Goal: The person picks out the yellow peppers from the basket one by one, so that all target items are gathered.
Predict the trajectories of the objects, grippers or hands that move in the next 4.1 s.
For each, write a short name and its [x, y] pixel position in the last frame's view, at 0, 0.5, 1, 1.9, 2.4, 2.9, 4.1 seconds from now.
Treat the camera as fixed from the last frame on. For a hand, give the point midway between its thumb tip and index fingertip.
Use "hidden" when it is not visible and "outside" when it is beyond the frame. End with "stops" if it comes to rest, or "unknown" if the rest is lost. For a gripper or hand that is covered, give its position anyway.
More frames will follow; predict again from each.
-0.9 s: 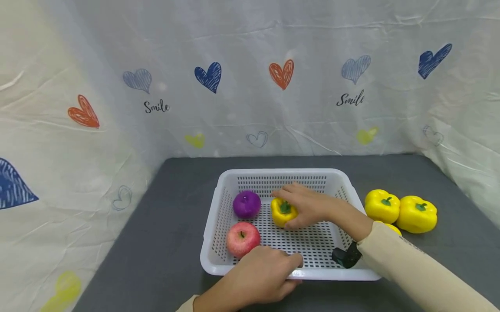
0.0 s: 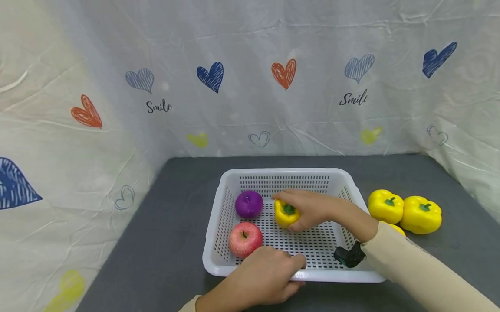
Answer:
yellow bell pepper: [287, 213] [293, 213] [306, 209] [367, 226] [413, 239] [438, 252] hidden
right hand: [279, 215] [284, 216] [296, 212] [355, 231] [402, 238] [426, 250] unknown

